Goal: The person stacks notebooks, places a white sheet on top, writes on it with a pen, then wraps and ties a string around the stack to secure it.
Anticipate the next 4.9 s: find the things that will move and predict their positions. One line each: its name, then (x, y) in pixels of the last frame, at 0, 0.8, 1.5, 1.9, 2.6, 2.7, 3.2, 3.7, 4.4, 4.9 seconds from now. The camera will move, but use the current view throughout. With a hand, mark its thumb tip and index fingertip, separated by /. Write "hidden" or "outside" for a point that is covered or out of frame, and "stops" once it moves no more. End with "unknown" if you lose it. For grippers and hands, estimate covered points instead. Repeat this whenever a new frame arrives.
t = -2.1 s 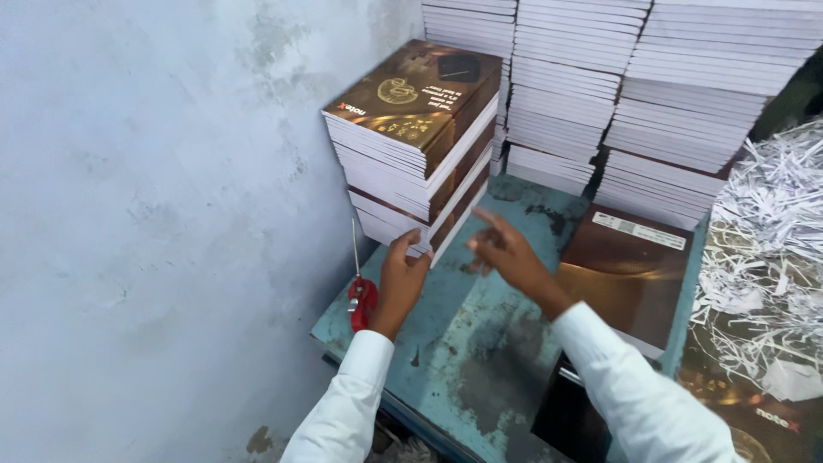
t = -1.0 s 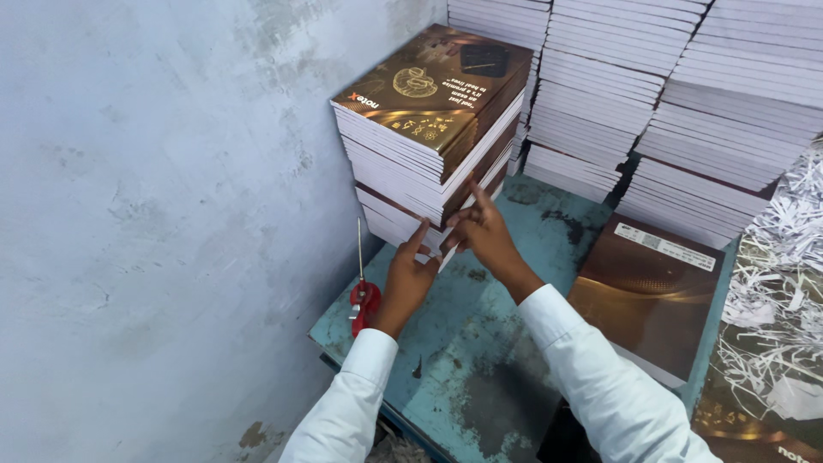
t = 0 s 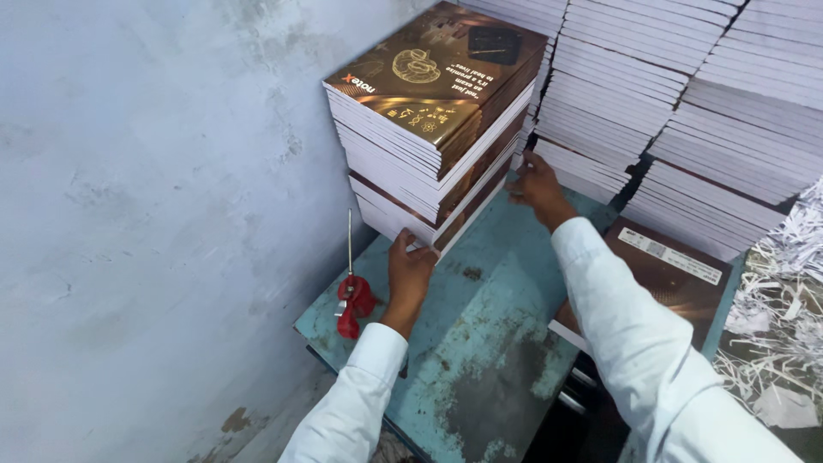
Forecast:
tall stack of brown notebooks: (433, 113) (433, 113) (409, 105) (406, 114) (394, 126) (393, 127) (408, 140) (433, 165) (453, 202) (434, 296)
left hand: (436, 251)/(408, 229) (422, 242)/(394, 216) (393, 237)/(390, 222) (372, 213)/(382, 222) (408, 233)/(412, 248) (404, 235)/(410, 250) (416, 247)/(416, 255) (347, 241)/(364, 240) (342, 272)/(358, 264) (318, 327)/(325, 318)
right hand: (510, 183)/(522, 153) (485, 147)/(478, 132) (469, 154)/(463, 143) (477, 129)/(461, 137) (474, 120)/(453, 134) (478, 123)/(459, 135) (476, 128)/(456, 134) (489, 162)/(485, 155) (497, 189)/(488, 184) (514, 224)/(498, 219)

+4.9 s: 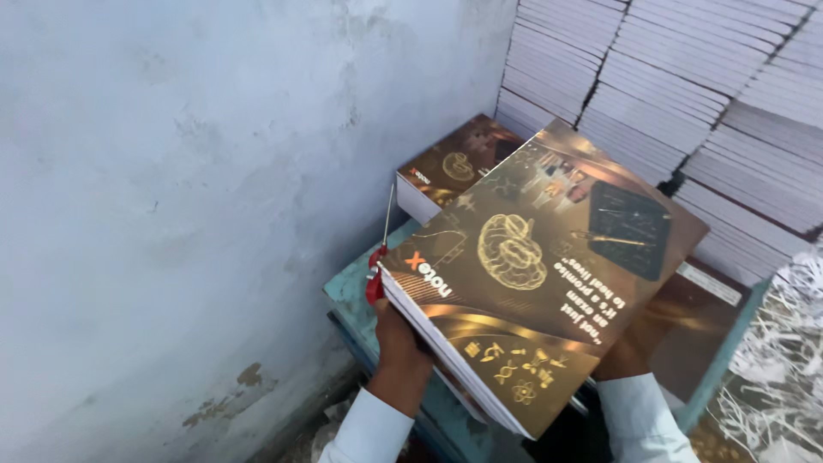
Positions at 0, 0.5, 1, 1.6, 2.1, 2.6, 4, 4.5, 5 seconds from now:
tall stack of brown notebooks: (543, 268) (510, 338) (507, 358) (490, 327) (485, 310) (479, 313) (712, 318) (695, 347) (694, 347)
left hand: (396, 292)/(403, 286) (385, 342)/(402, 341) (388, 356)/(407, 360) (370, 362)/(395, 343) (363, 368)/(398, 339) (356, 377)/(398, 347) (556, 250)/(583, 285) (557, 282)/(570, 286) (555, 285)/(569, 293)
right hand: (605, 249)/(588, 240) (632, 343)/(603, 326) (616, 369)/(590, 356) (584, 307)/(561, 306) (557, 279)/(539, 285) (551, 271)/(533, 281) (762, 440)/(652, 415) outside/(651, 408) outside/(620, 433)

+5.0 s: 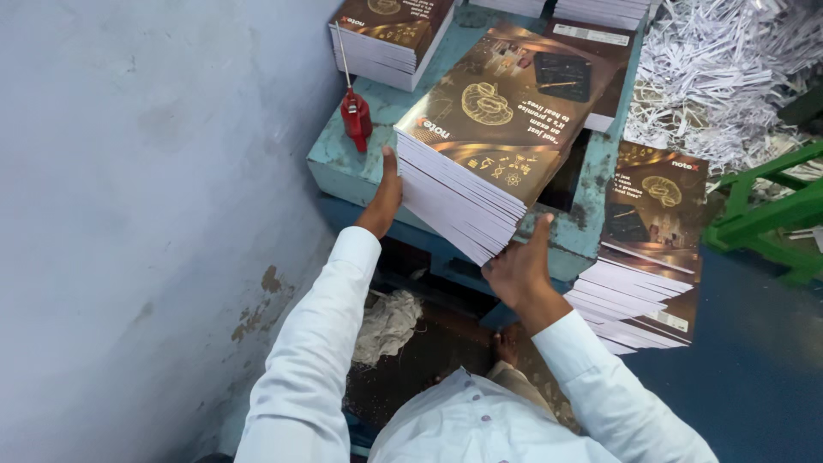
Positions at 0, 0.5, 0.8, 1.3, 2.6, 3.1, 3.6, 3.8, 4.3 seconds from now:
tall stack of brown notebooks: (499, 134) (524, 136) (530, 146) (501, 152) (345, 174) (317, 158) stops
thin bundle of brown notebooks: (601, 54) (601, 54) (601, 54) (601, 54) (601, 54) (601, 54) (601, 54) outside outside
left hand: (386, 156)/(399, 157) (403, 144)/(438, 165) (411, 147)/(450, 173) (386, 175)/(399, 175) (284, 287)/(304, 258) (264, 339)/(274, 310) (261, 340)/(269, 314) (264, 351)/(270, 329) (268, 362)/(275, 338)
right hand: (554, 214)/(491, 228) (556, 220)/(509, 214) (553, 229)/(513, 222) (542, 233)/(518, 254) (428, 140)/(404, 163) (384, 91)/(358, 82) (385, 104)/(352, 109) (378, 105)/(345, 106) (374, 107)/(340, 111)

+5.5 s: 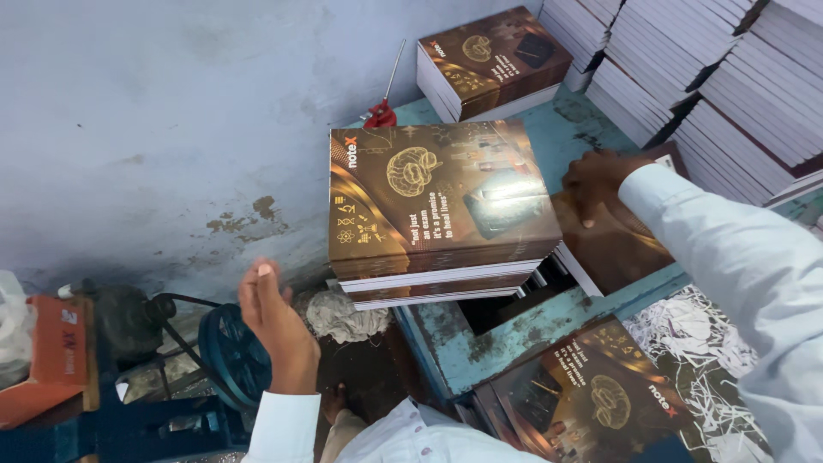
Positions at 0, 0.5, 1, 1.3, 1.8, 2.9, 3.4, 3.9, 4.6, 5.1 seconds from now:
thin bundle of brown notebooks: (616, 224) (686, 296) outside hidden outside outside outside outside outside hidden
left hand: (264, 275)/(266, 265) (307, 285)/(300, 258) (491, 416)/(490, 369) (641, 418)/(579, 302) (654, 411)/(623, 369) (681, 259)/(683, 264) (649, 248)/(650, 262) (652, 248)/(656, 260) (626, 261)/(631, 266) (582, 292)/(583, 301)
right hand: (592, 224)/(566, 190) (664, 247)/(652, 219) (777, 334)/(799, 283) outside outside (722, 91)/(673, 80) (628, 106)/(603, 82) (631, 109)/(603, 96) (613, 124)/(597, 107) (661, 264)/(645, 199)

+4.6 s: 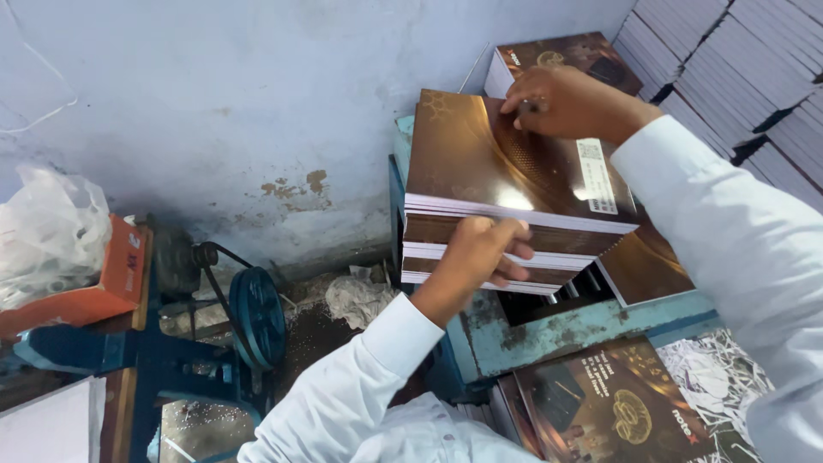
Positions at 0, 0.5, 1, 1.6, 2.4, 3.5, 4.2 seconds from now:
left hand: (517, 225)/(527, 236) (488, 255)/(491, 267) (501, 278)/(499, 249) (503, 295)/(502, 256) (503, 316)/(502, 283) (453, 240)/(417, 189) (437, 214)/(404, 170)
right hand: (520, 126)/(509, 112) (539, 225)/(531, 177) (541, 229)/(528, 178) (535, 238)/(533, 197) (531, 256)/(535, 200) (671, 220)/(636, 193) (658, 213)/(610, 187)

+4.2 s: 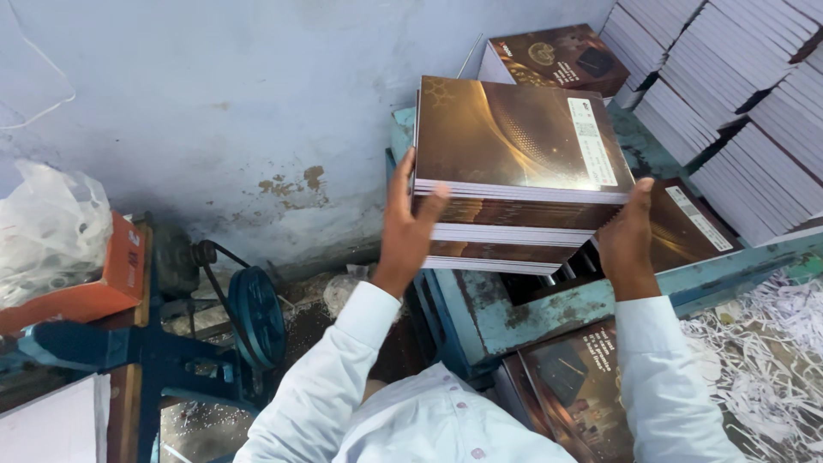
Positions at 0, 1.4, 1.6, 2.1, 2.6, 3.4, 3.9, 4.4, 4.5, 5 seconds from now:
tall stack of brown notebooks: (514, 212) (480, 193) (469, 196) (462, 200) (465, 192) (488, 212) (475, 199) (470, 208) (458, 215) (433, 283)
thin bundle of brown notebooks: (521, 139) (494, 124) (484, 126) (481, 136) (480, 129) (503, 159) (493, 146) (483, 144) (468, 149) (399, 188)
left hand: (442, 188)/(409, 151) (375, 161)/(393, 182) (361, 159)/(384, 180) (355, 166)/(378, 182) (351, 153)/(380, 164) (375, 142)/(411, 148) (377, 137)/(412, 145) (355, 146)/(385, 149) (344, 148)/(369, 149) (219, 270)/(283, 247)
right hand: (654, 181)/(607, 162) (527, 220)/(525, 207) (521, 247)/(519, 222) (500, 232)/(500, 212) (519, 193)/(513, 191) (550, 221)/(537, 222) unknown

